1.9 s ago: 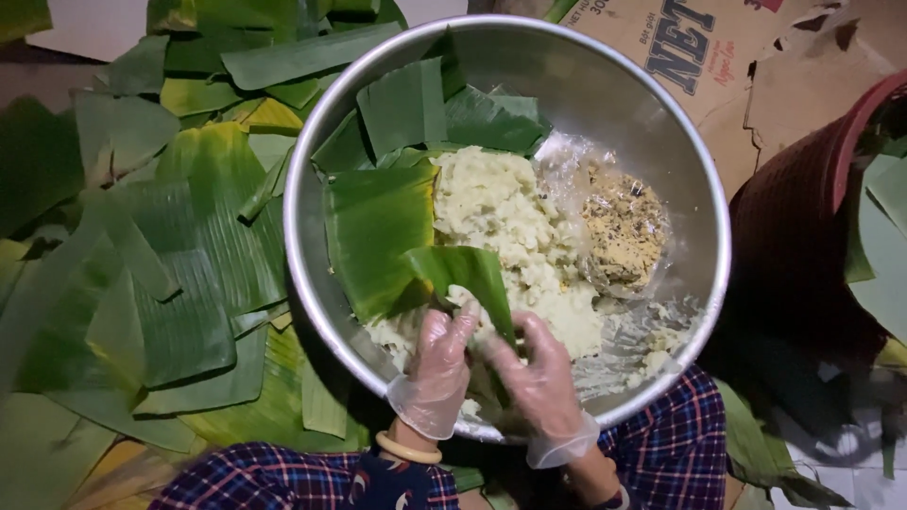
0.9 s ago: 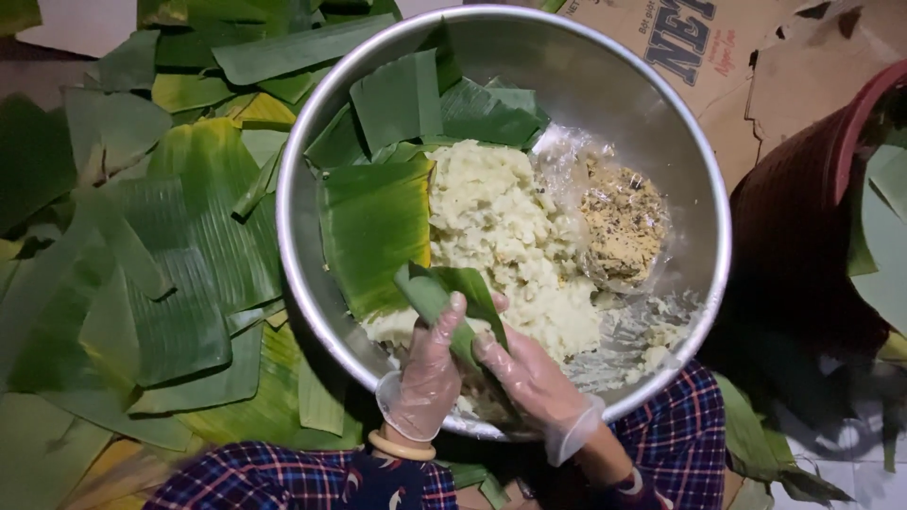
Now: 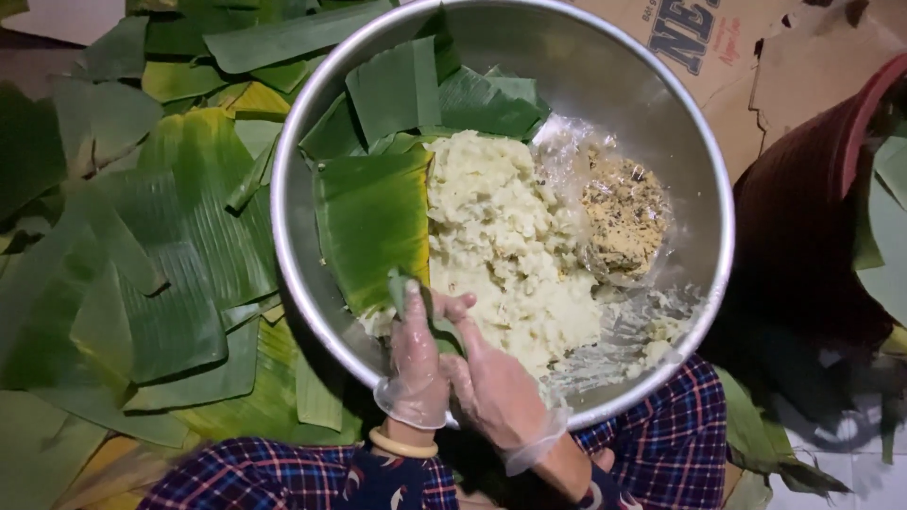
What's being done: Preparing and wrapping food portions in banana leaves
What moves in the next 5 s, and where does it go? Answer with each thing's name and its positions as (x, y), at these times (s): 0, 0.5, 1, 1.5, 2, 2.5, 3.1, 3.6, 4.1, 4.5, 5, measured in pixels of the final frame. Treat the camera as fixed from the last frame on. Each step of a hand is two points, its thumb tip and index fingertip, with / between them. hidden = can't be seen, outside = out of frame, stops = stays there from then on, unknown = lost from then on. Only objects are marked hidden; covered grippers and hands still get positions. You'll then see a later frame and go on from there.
green banana leaf wrap: (439, 329) (438, 315) (440, 334) (463, 316) (471, 309) (438, 321) (462, 338) (479, 309) (496, 317) (481, 333) (544, 484)
black scissors: hidden hidden hidden hidden hidden hidden hidden hidden hidden (730, 446) (668, 476)
left hand: (411, 289)/(448, 315) (433, 292)/(479, 303) (395, 283)/(424, 320) (447, 268)/(468, 265) (457, 338)/(469, 296) (426, 292)/(445, 292) (496, 364)/(471, 285) (479, 344)/(479, 304) (478, 320)/(468, 278) (464, 337)/(449, 290) (533, 495)/(513, 448)
right hand: (452, 353)/(454, 307) (449, 337)/(444, 311) (450, 348)/(456, 312) (482, 322)/(476, 304) (493, 320)/(492, 317) (455, 351)/(451, 313) (463, 371)/(464, 325) (736, 393)/(731, 385) (722, 434)/(709, 431) (711, 496)/(716, 472) unknown

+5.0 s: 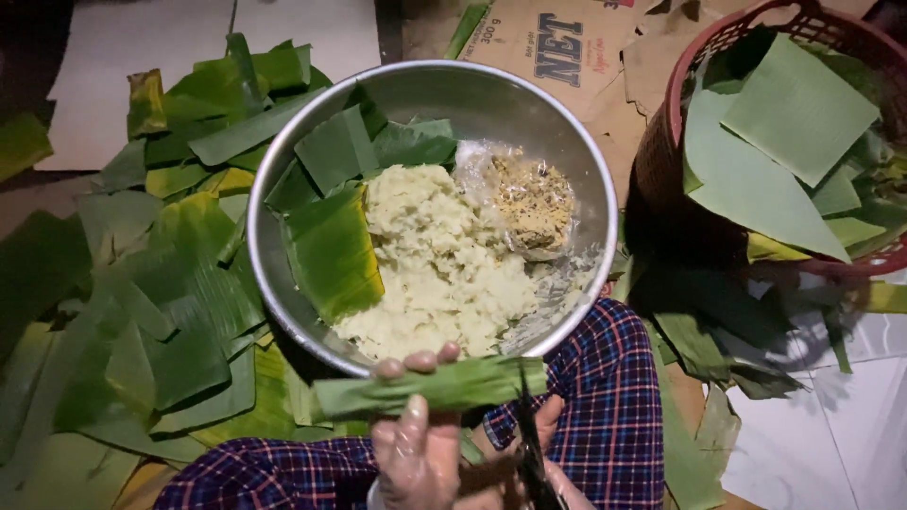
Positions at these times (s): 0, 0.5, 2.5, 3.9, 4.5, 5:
green banana leaf wrap: (429, 388) (480, 436) hidden hidden hidden hidden
black scissors: (632, 431) (546, 473) hidden hidden hidden hidden
yellow-edged banana leaf piece: (333, 251) (333, 251) (333, 251) (333, 251) (373, 269) (416, 289)
left hand: (426, 401)/(398, 362) (487, 466)/(500, 416) unknown

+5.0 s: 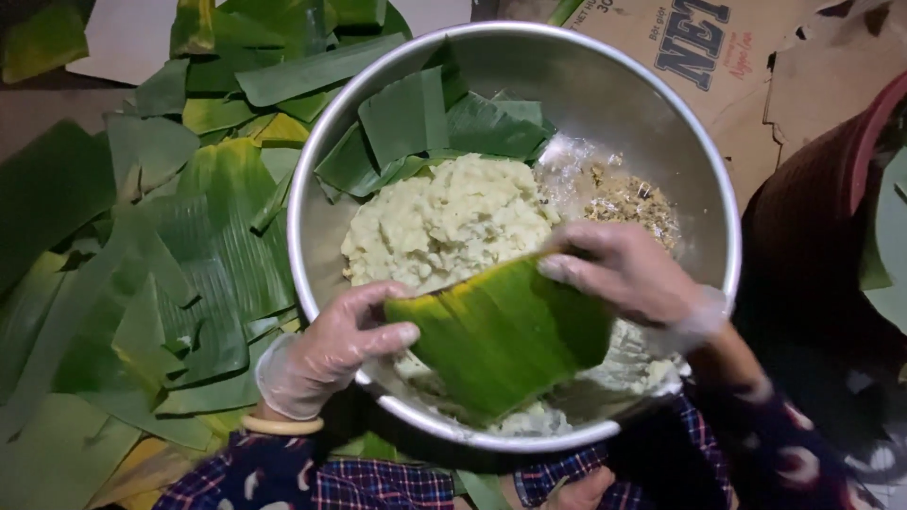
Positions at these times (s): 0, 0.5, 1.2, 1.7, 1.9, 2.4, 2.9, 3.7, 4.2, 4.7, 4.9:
yellow-edged banana leaf piece: (503, 333) (447, 256) stops
small lump of pale dough: hidden hidden (492, 407) (452, 347) (462, 363) (466, 343) (466, 359) (461, 376) (475, 357) (467, 354) (477, 359)
left hand: (419, 337)/(418, 308) (370, 251)/(346, 210) (441, 329)/(441, 299) (427, 333)/(473, 315) (458, 332)/(480, 310) (461, 321)/(452, 289) (437, 321)/(473, 297) (424, 321)/(475, 301) (474, 327)/(489, 311) (463, 333)/(465, 305) (460, 333)/(499, 305)
right hand: (551, 268)/(540, 259) (527, 363)/(536, 354) (491, 413)/(500, 407) (461, 369)/(445, 309) (456, 359)/(453, 361) (501, 387)/(504, 388) (485, 380)/(475, 357) (467, 388)/(458, 378) (515, 316)/(516, 281) (475, 376)/(458, 343) (474, 355)/(468, 349)

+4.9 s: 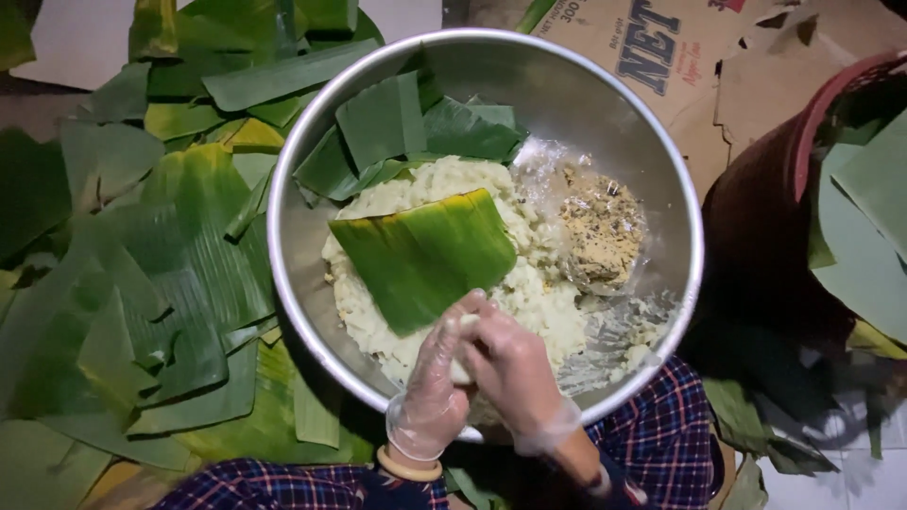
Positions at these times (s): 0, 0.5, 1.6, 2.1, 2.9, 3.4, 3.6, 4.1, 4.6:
small lump of pale dough: (462, 354) (439, 341) (468, 337) (463, 335) (465, 337) (462, 334) (454, 333) (448, 336) (446, 334)
pinch of tan filling: hidden hidden hidden hidden (600, 264) (499, 315) (461, 328) hidden hidden
left hand: (446, 329)/(482, 301) (438, 315)/(447, 298) (453, 318)/(459, 293) (443, 309)/(456, 290) (444, 308)/(464, 292) (453, 318)/(455, 284) (430, 313)/(462, 291) (430, 320)/(459, 299) (429, 321)/(446, 298)
right hand: (459, 351)/(453, 345) (578, 264)/(569, 248) (589, 223)/(580, 219) (608, 241)/(606, 223) (603, 260)/(599, 258) (513, 326)/(501, 318) (461, 342)/(455, 340) (457, 358)/(446, 358) (448, 360)/(448, 362)

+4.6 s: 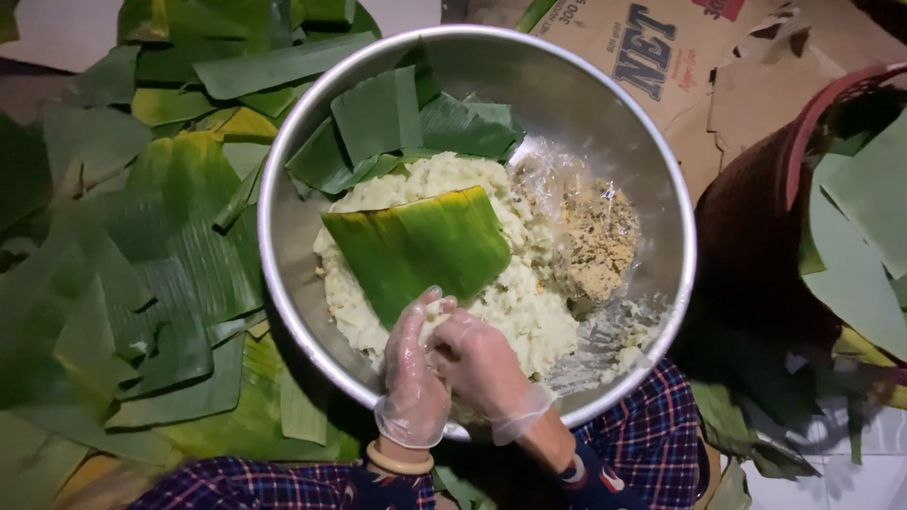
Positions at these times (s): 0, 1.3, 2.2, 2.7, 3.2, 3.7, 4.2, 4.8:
left hand: (417, 316)/(436, 292) (434, 334)/(435, 296) stops
right hand: (436, 356)/(436, 359) (453, 357)/(449, 318) (448, 364)/(447, 331) (449, 364)/(444, 335) stops

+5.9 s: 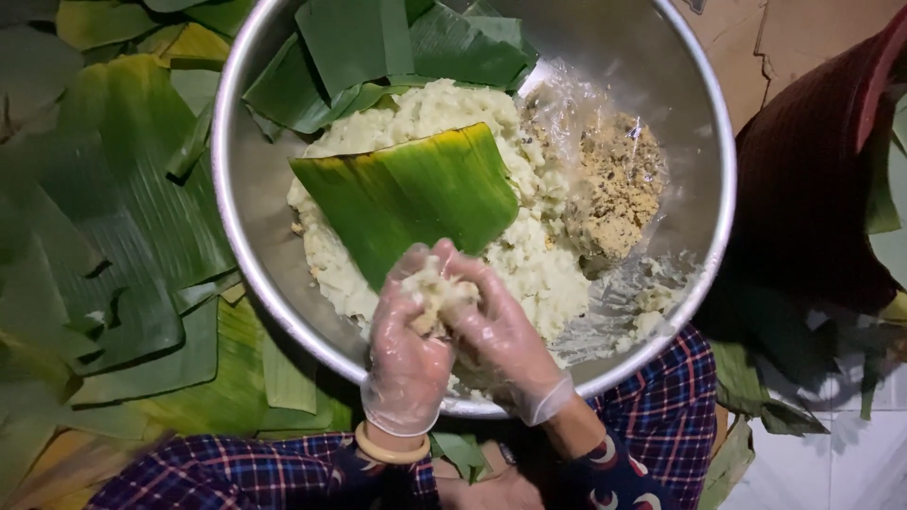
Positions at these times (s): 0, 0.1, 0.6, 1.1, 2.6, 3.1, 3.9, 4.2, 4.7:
small lump of pale dough: (437, 297) (434, 303) (456, 303) (445, 313) (435, 299) (455, 309) (482, 322) (490, 307) (482, 318)
pinch of tan filling: (437, 309) (439, 306) (470, 304) (449, 319) hidden hidden hidden hidden hidden
left hand: (428, 306)/(432, 282) (408, 283)/(427, 256) (398, 279)/(435, 246) (438, 295)/(445, 258) (408, 284)/(434, 252) (446, 303)/(441, 241) (368, 300)/(370, 241) (375, 241)/(345, 207) (358, 192)/(319, 192)
right hand: (445, 310)/(446, 267) (439, 329)/(438, 290) (449, 322)/(450, 298) (464, 333)/(450, 298) (434, 316)/(421, 271) (452, 320)/(465, 239) (480, 285)/(465, 280) (499, 281)/(489, 267) (479, 298)/(462, 269)

